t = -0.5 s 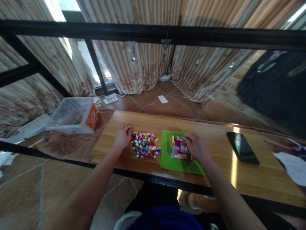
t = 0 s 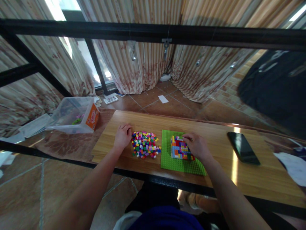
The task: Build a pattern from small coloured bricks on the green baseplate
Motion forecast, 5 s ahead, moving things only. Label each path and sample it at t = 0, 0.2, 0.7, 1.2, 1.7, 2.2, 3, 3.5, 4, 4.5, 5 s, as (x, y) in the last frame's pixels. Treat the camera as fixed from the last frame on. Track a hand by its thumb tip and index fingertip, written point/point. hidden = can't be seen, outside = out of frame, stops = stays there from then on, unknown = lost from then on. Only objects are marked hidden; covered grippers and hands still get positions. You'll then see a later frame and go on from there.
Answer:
right hand: (184, 138)/(181, 138) (185, 138)/(181, 138) (184, 138)/(181, 139) (183, 139)/(181, 140) (177, 140)/(173, 140) (160, 147)/(157, 150) (189, 138)/(185, 138) (184, 139)/(181, 137) (182, 139)/(181, 138) (184, 139)/(183, 135) (159, 141)/(158, 143)

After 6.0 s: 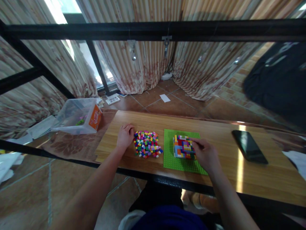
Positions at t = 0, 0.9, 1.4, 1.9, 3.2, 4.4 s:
small yellow brick: (190, 140) (178, 137) (178, 137) (178, 137) (178, 136) hidden
right hand: (193, 143)/(188, 140) (180, 137)/(177, 137) (179, 137)/(178, 137) (180, 136)/(178, 138) (179, 137)/(177, 139) (161, 149)/(161, 151)

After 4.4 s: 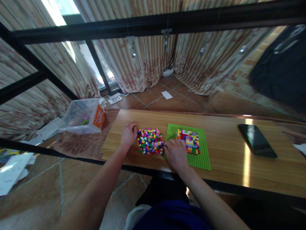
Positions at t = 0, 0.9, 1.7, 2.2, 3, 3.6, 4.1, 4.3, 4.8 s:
small blue brick: (164, 146) (165, 141) (184, 134) (182, 131) (185, 132) (182, 130) (182, 130) hidden hidden
right hand: (164, 146)/(165, 147) (166, 141)/(166, 142) (187, 135)/(182, 136) (184, 132)/(180, 132) (187, 131)/(183, 132) (183, 129)/(180, 132) (184, 127)/(181, 129) (186, 132)/(189, 126) (182, 147)/(194, 132)

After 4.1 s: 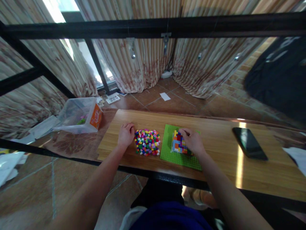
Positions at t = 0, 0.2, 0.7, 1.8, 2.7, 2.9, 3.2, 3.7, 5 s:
right hand: (182, 129)/(178, 131) (184, 134)/(186, 128) (179, 149)/(191, 134) (159, 154)/(158, 154) (186, 132)/(183, 134) (185, 132)/(183, 134) (186, 132)/(184, 133) (187, 133)/(186, 130) (183, 130)/(181, 132)

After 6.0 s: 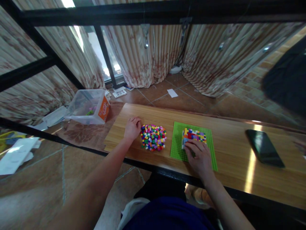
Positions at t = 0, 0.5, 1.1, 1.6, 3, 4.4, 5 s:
small lilac brick: hidden hidden hidden hidden hidden (165, 140) (192, 136)
right hand: (186, 147)/(184, 146) (164, 148)/(161, 147) (187, 141)/(183, 139) (197, 133)/(194, 134) (196, 132)/(196, 131) (167, 138)/(164, 140) (192, 136)/(190, 136)

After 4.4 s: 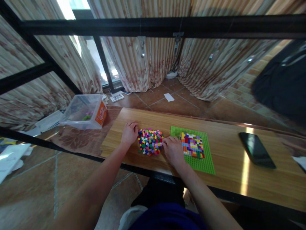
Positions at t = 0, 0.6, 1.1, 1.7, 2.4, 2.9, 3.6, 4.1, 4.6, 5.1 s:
small lilac brick: (162, 144) (188, 139) (185, 136) (185, 136) (185, 136) (185, 136) (185, 136) hidden hidden hidden
right hand: (164, 142)/(162, 144) (188, 140)/(186, 140) (186, 137)/(183, 137) (187, 136)/(185, 136) (186, 136)/(185, 137) (186, 135)/(185, 136) (186, 135)/(185, 136) (166, 146)/(162, 146) stops

